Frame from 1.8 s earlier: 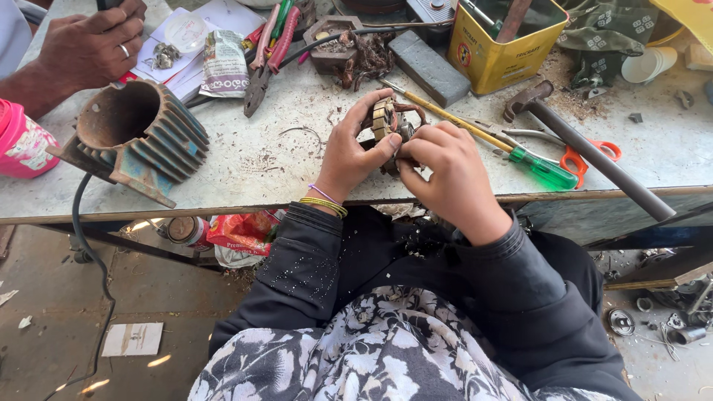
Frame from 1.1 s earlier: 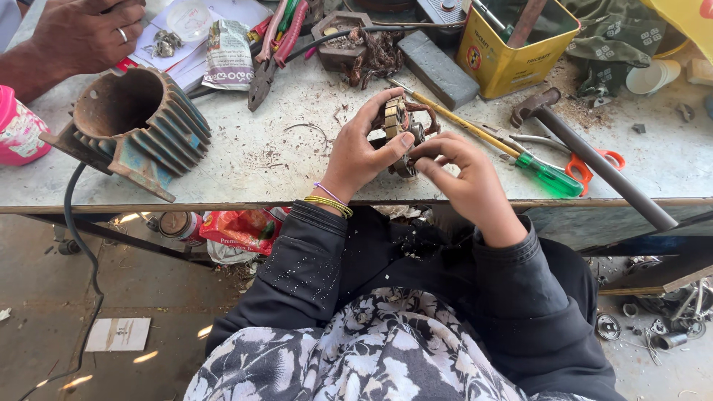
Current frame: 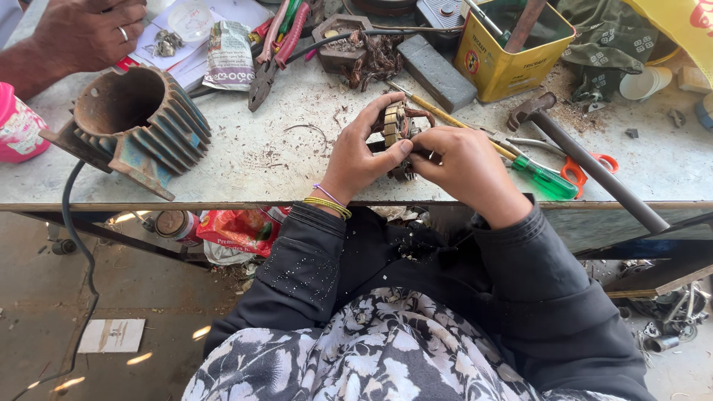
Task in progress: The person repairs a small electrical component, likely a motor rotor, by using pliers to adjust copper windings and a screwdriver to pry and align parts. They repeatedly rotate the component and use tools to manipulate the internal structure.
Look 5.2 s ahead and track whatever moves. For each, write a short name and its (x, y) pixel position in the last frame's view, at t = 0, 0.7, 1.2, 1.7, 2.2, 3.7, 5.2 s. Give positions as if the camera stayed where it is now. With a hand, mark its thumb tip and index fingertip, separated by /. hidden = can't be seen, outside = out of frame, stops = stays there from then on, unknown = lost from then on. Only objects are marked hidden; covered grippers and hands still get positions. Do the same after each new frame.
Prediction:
motor rotor with copper windings: (401, 136) (399, 140) (402, 142) (403, 138) (404, 141) (406, 118) (404, 116)
claw hammer with dark handle: (585, 159) (585, 159) (585, 159) (585, 159) (585, 159) (585, 159) (591, 138)
left hand: (407, 145)/(400, 95) (408, 145)/(402, 98) (407, 145)/(400, 99) (408, 142)/(400, 97) (406, 142)/(404, 99) (433, 149)/(382, 84) (424, 135)/(383, 80)
right hand: (411, 161)/(417, 149) (409, 166)/(415, 156) (421, 176)/(411, 163) (418, 172)/(416, 157) (419, 175)/(420, 162) (439, 140)/(436, 127) (635, 123)/(630, 123)

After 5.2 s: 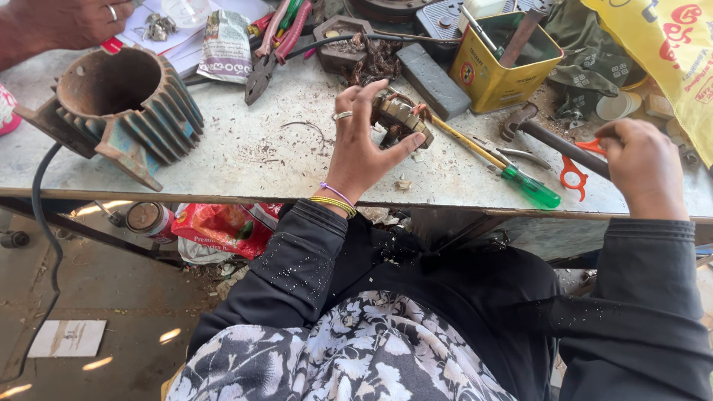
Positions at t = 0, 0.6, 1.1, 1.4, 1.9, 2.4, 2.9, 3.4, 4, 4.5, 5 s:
motor rotor with copper windings: (401, 119) (398, 118) (398, 127) (395, 127) (394, 129) (393, 133) (392, 136) (396, 142) stops
orange-handled scissors: (575, 163) (666, 93) (391, 323) (401, 336) (418, 333) (409, 331) (412, 249) (423, 238) (467, 203) (517, 172) (464, 124)
left hand: (420, 139)/(383, 83) (408, 136)/(387, 84) (383, 150)/(397, 97) (399, 136)/(401, 93) (394, 92)/(399, 83) (392, 100)/(412, 92) (392, 103)/(411, 95) (399, 104)/(412, 95) (400, 103)/(411, 96) (400, 107)/(409, 102) (401, 111)/(409, 105)
right hand: (608, 141)/(603, 140) outside/(707, 85) (414, 311)/(399, 309) (398, 322)/(388, 320) (421, 336)/(397, 323) (415, 338)/(393, 325) (420, 275)/(395, 249) (431, 239)/(415, 234) (466, 225)/(467, 188) (528, 198)/(499, 193) (453, 152)/(446, 143)

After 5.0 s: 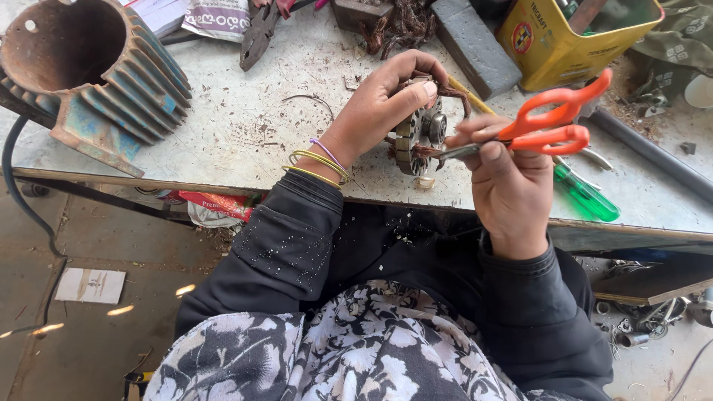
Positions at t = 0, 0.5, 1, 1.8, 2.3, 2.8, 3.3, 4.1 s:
orange-handled scissors: (521, 131) (504, 127) (500, 161) (500, 165) (480, 174) (489, 180) (480, 169) (488, 164)
right hand: (492, 148)/(484, 136) (460, 149)/(473, 123) (452, 164)/(467, 147) (456, 165)/(475, 150) (442, 169)/(454, 158) (451, 170)/(468, 163) (436, 164)/(449, 156) (441, 163)/(448, 155)

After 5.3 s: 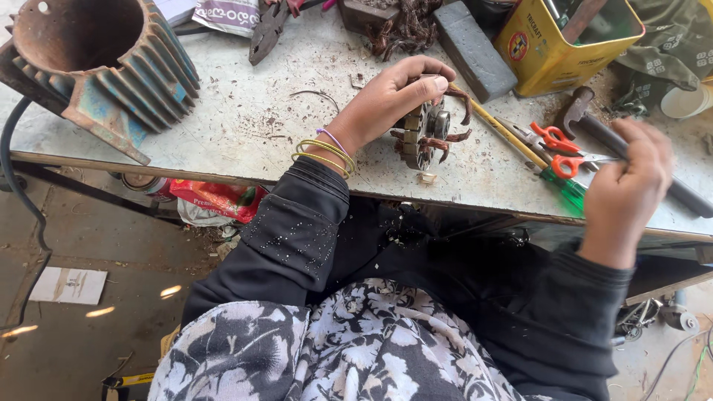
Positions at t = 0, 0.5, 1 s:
right hand: (614, 158)/(608, 125) (433, 149)/(438, 130) (428, 157)/(432, 149)

